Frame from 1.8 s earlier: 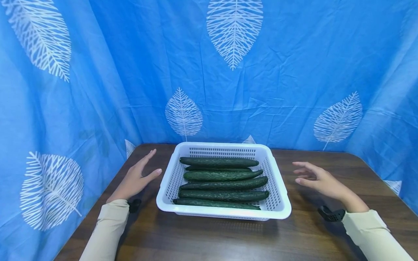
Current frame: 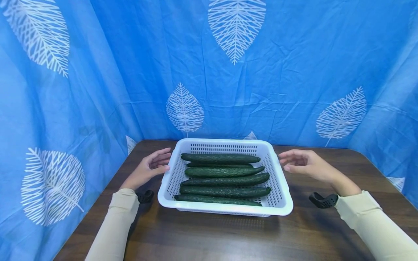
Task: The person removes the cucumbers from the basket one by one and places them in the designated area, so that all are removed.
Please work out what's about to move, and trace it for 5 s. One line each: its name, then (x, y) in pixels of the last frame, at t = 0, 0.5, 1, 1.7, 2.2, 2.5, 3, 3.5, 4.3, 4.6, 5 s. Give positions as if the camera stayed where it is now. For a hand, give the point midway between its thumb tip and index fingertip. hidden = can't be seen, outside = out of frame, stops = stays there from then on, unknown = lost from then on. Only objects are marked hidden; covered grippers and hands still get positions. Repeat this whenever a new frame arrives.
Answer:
left hand: (170, 158) (171, 158) (174, 158) stops
right hand: (285, 163) (280, 161) (273, 157) (261, 153) (253, 150) (249, 148) (240, 149) (234, 151) (226, 154) (225, 157) (225, 160)

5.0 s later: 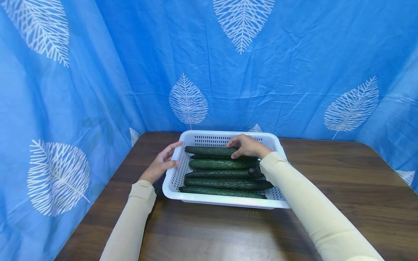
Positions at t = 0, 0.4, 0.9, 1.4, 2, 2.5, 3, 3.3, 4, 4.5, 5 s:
dark green cucumber: (225, 152) (224, 152) (225, 152) (225, 148) (230, 143) (238, 141) (249, 141) (254, 141) (270, 142) (284, 144) (295, 144)
right hand: (230, 153) (229, 154) (231, 153) (233, 149) (241, 144) (252, 141) (265, 141) (270, 143) (285, 143) (297, 144) (307, 145)

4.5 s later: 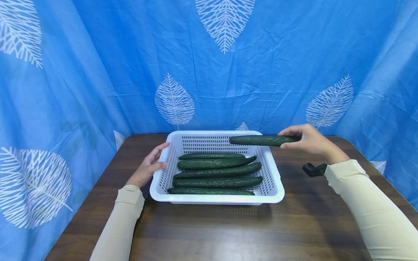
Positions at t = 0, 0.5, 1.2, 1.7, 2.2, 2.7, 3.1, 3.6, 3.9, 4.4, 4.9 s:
dark green cucumber: (268, 141) (279, 140) (291, 141) (300, 142) (303, 147) (301, 154) (301, 159) (300, 161) stops
right hand: (281, 141) (290, 141) (303, 141) (311, 142) (316, 147) (308, 154) (302, 160) (299, 161) (298, 162) (296, 160) (292, 155)

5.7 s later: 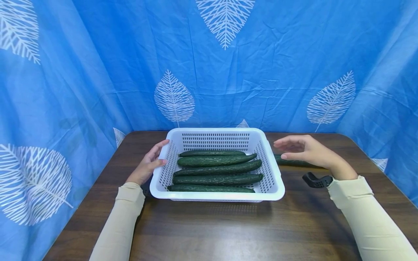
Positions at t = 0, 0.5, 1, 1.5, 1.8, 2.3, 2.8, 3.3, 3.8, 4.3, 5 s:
right hand: (280, 151) (274, 152) (266, 152) (255, 150) (248, 149) (237, 150) (230, 143) (224, 139) (220, 138) (220, 144) (220, 152)

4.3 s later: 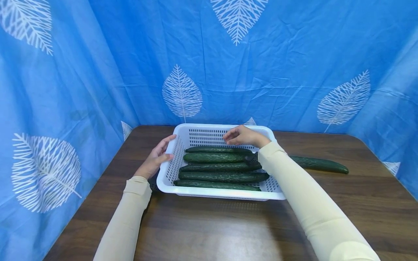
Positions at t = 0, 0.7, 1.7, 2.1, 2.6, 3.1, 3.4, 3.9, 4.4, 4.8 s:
dark green cucumber: (218, 150) (218, 150) (219, 151) (220, 150) (221, 149) (223, 148) (223, 147) (222, 145) (223, 141) (226, 142)
right hand: (228, 142) (226, 150) (225, 151) (223, 149) (224, 149) (225, 148) (226, 147) (228, 145) (231, 141) (236, 142)

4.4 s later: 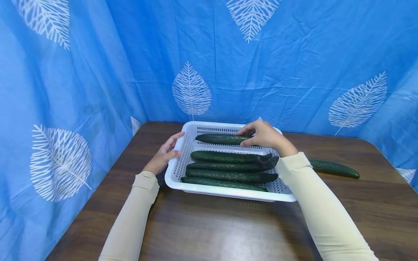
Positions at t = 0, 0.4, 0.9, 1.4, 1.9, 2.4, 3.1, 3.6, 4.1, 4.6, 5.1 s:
dark green cucumber: (232, 140) (235, 141) (242, 143) (252, 147) (262, 149) (279, 150) (297, 157) (308, 161) (319, 164) (329, 166) (337, 168)
right hand: (240, 140) (246, 141) (256, 144) (265, 148) (276, 151) (295, 155) (312, 162) (325, 166) (336, 169) (345, 169) (352, 173)

